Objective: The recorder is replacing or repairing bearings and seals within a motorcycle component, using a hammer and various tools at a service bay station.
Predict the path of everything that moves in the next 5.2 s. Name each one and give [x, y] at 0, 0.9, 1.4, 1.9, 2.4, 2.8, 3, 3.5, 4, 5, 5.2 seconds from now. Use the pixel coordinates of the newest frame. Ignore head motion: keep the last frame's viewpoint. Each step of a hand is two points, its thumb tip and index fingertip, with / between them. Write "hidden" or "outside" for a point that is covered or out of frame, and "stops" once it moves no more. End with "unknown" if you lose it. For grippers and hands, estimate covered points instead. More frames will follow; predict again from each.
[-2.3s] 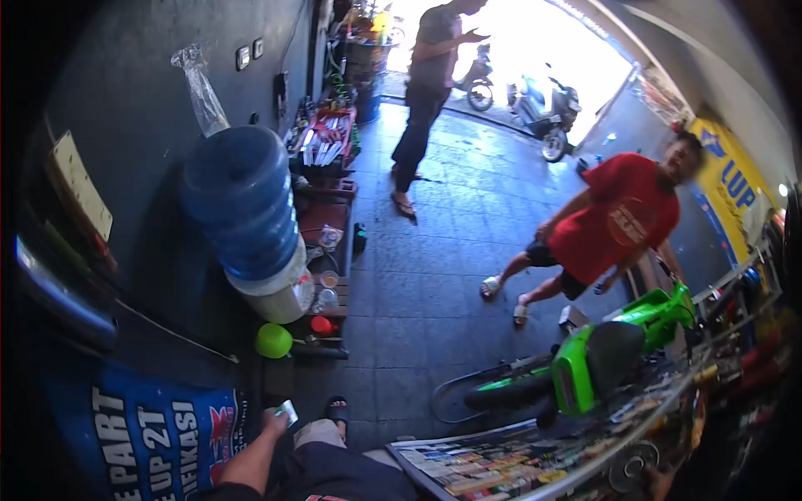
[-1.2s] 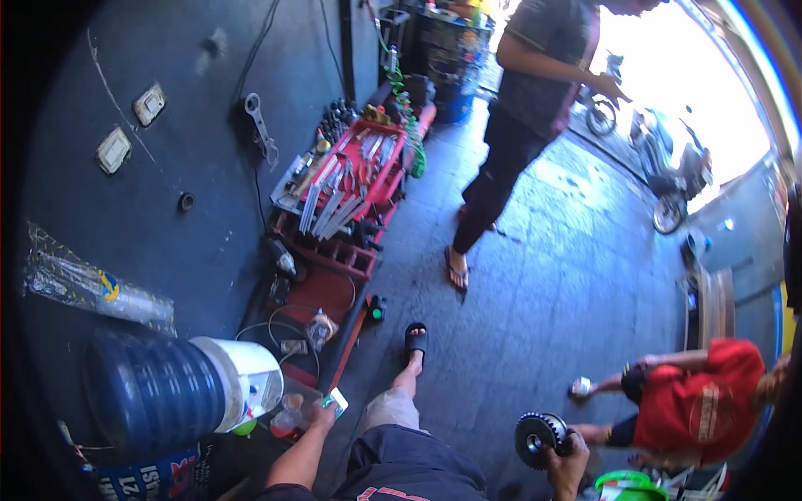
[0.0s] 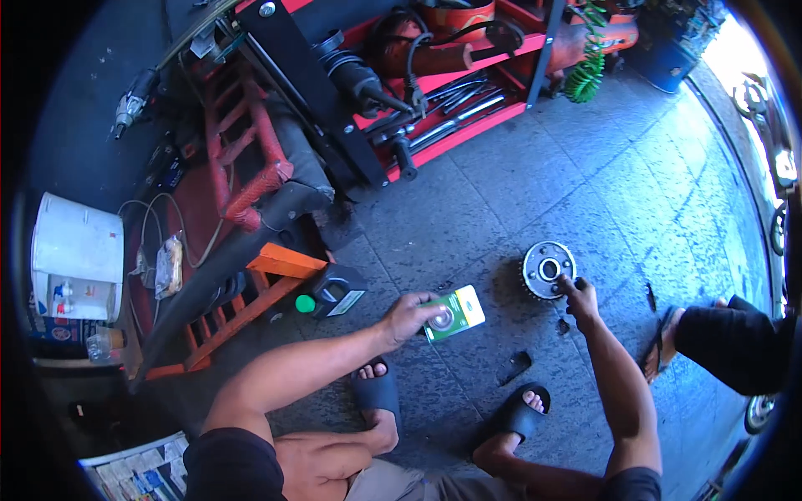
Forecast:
green bearing blister pack: [451, 314] [489, 237] [522, 290] [479, 257] [516, 278] [526, 300] [506, 311] [453, 304] [446, 310] [434, 302] [434, 302]
yellow and white package header card: [470, 304] [504, 220] [529, 271] [477, 347] [445, 325] stops
small steel ball bearing: [440, 318] [486, 257] [529, 312] [463, 273] [510, 300] [537, 315] [541, 321] [550, 332] [553, 309] [556, 275] [552, 278]
left hand: [444, 307]/[448, 308] [486, 203]/[501, 205] [519, 254]/[528, 269] [449, 210]/[461, 227] [528, 266]/[530, 240] [547, 321]/[541, 281] [527, 318]/[517, 284] [518, 324]/[523, 299] [460, 322]/[461, 312] [331, 426]/[326, 432] [333, 415]/[329, 420]
right hand: [564, 276]/[567, 286] [529, 237]/[506, 245] [543, 272]/[549, 268] [482, 375]/[492, 350] [528, 308]/[525, 302] [541, 293]/[515, 292] [533, 312]/[507, 315] [567, 322]/[536, 308] [542, 475]/[535, 482] [556, 289]/[559, 266] [550, 286]/[552, 277]

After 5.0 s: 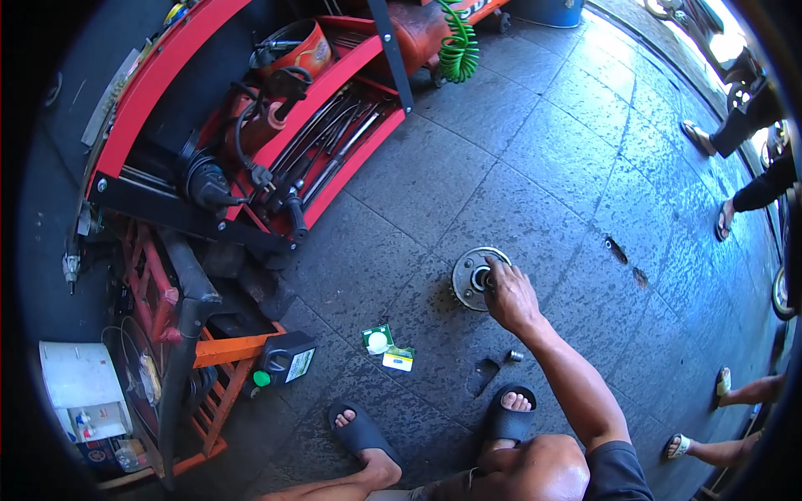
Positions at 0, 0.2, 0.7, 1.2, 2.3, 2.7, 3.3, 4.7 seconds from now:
ball-peen hammer with black handle: [294, 210] [294, 210] [294, 210] [294, 210] [306, 210] [509, 323] [548, 341] [551, 330]
left hand: [347, 471]/[346, 477] [344, 461]/[344, 466] [342, 446]/[339, 447] [340, 411]/[338, 410] [170, 288]/[154, 277] [304, 345]/[297, 327] [492, 308]/[479, 279] [501, 312]/[482, 276]
right hand: [496, 288]/[491, 263] [490, 285]/[490, 275] [493, 282]/[491, 273] [490, 280]/[491, 269] [322, 248]/[334, 243] [502, 346]/[512, 337] [538, 361]/[547, 363] [540, 357]/[548, 355]

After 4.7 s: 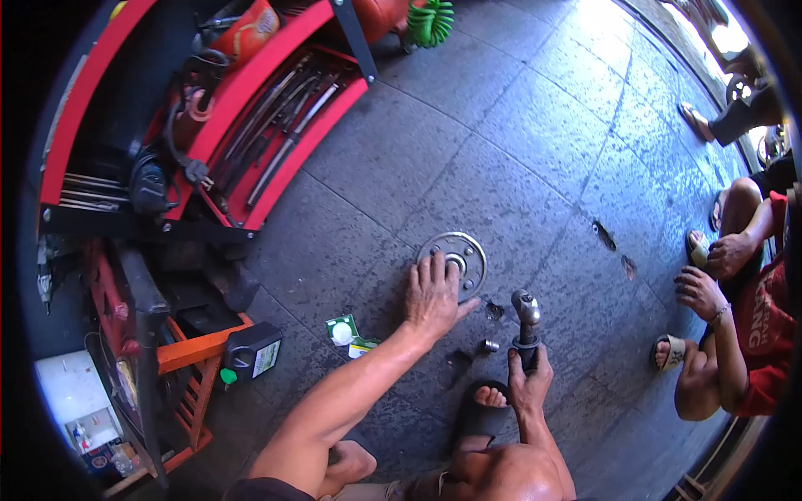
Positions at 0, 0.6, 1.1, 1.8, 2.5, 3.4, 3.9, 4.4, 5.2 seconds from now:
ball-peen hammer with black handle: [528, 326] [510, 307] [469, 282] [469, 280] [520, 307] [544, 336] [546, 326] hidden hidden
left hand: [474, 301]/[452, 263] [472, 301]/[453, 269] [465, 304]/[445, 272] [463, 302]/[442, 272] [477, 295]/[452, 264] [473, 295]/[457, 271] [440, 334]/[432, 326] [176, 267]/[165, 264] [131, 252]/[124, 257]
right hand: [515, 352]/[525, 350] [501, 333]/[512, 331] [468, 313]/[482, 310] [467, 310]/[482, 309] [510, 332]/[517, 333] [539, 358]/[555, 348] [540, 346]/[560, 334] [449, 111]/[448, 87] unknown

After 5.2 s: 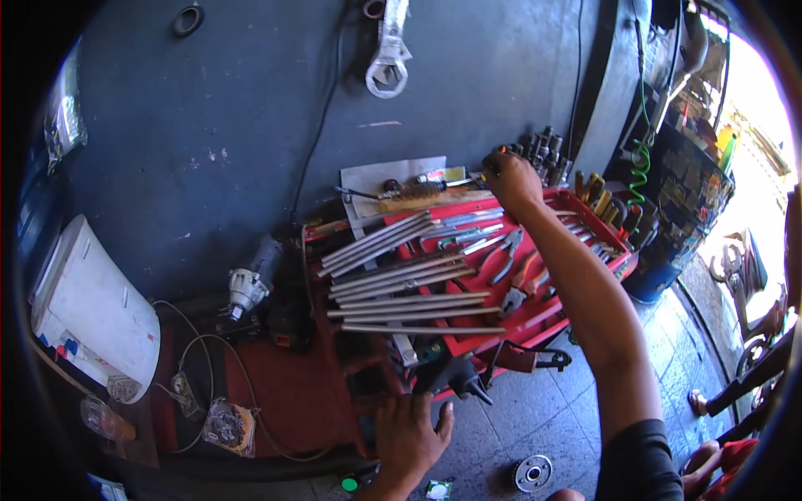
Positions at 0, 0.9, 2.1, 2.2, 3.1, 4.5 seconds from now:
wooden wire brush: hidden hidden hidden hidden [696, 134] [687, 113]
left hand: [449, 405]/[429, 398] [453, 403]/[434, 405] [476, 451]/[460, 453] [494, 455]/[477, 456] [702, 170]/[697, 171] [688, 108]/[680, 107]
right hand: [489, 171]/[490, 166] [480, 164]/[487, 165] outside outside [751, 301]/[748, 304] [700, 149]/[702, 151]

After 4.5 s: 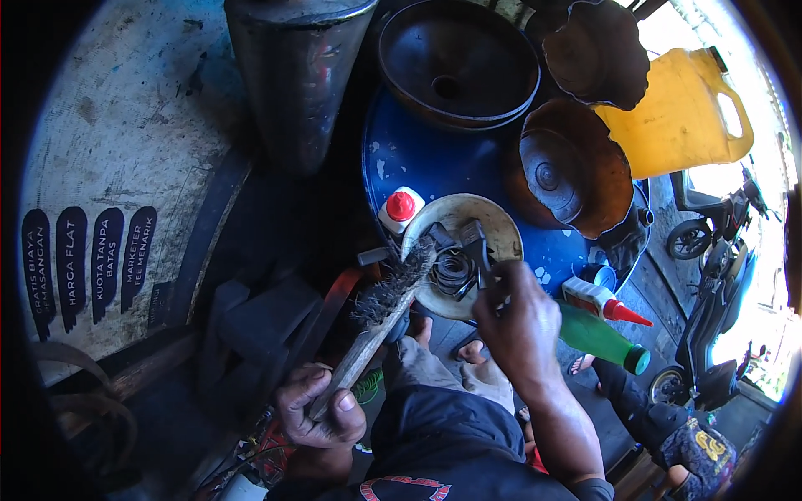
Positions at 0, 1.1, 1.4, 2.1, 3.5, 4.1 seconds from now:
wooden wire brush: [373, 328] [373, 317] [365, 321] [348, 333] [434, 314] hidden
thin flat metal strip: [479, 254] [481, 290] [488, 248] hidden [491, 297] outside
left hand: [344, 394]/[317, 373] [345, 393]/[316, 371] [340, 394]/[312, 373] [330, 403]/[305, 384] [457, 345]/[418, 328] outside
right hand: [482, 295]/[503, 276] [498, 339]/[501, 310] [499, 296]/[506, 263] [446, 240]/[458, 229] [507, 337]/[515, 331] outside/[431, 498]

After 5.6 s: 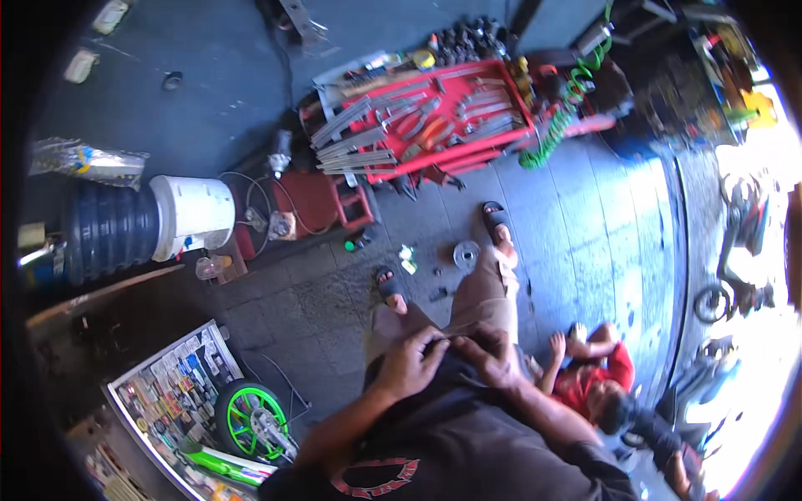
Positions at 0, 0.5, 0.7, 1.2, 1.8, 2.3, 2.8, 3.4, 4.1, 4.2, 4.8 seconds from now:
ball-peen hammer with black handle: [481, 305] [481, 305] [481, 305] [477, 309] [492, 275] [495, 270] [491, 266] [493, 264] [495, 273] [498, 281] [492, 298]
thin flat metal strip: [449, 338] [450, 348] [447, 307] [495, 259] stops
left hand: [445, 342]/[441, 341] [447, 345]/[443, 343] [446, 304]/[442, 306] [498, 255]/[494, 250] [492, 241]/[483, 240] [492, 240]/[484, 240] [492, 240]/[484, 241] [493, 239]/[485, 239] [496, 240]/[488, 240] [495, 235]/[489, 235] [391, 219]/[387, 218]
right hand: [460, 341]/[457, 340] [457, 348]/[455, 347] [453, 309]/[452, 310] [470, 315]/[485, 315] [481, 279]/[495, 279] [484, 275]/[496, 274] [481, 275]/[493, 271] [483, 274]/[492, 272] [486, 283]/[495, 280] [489, 289]/[499, 287] [491, 257]/[494, 251]

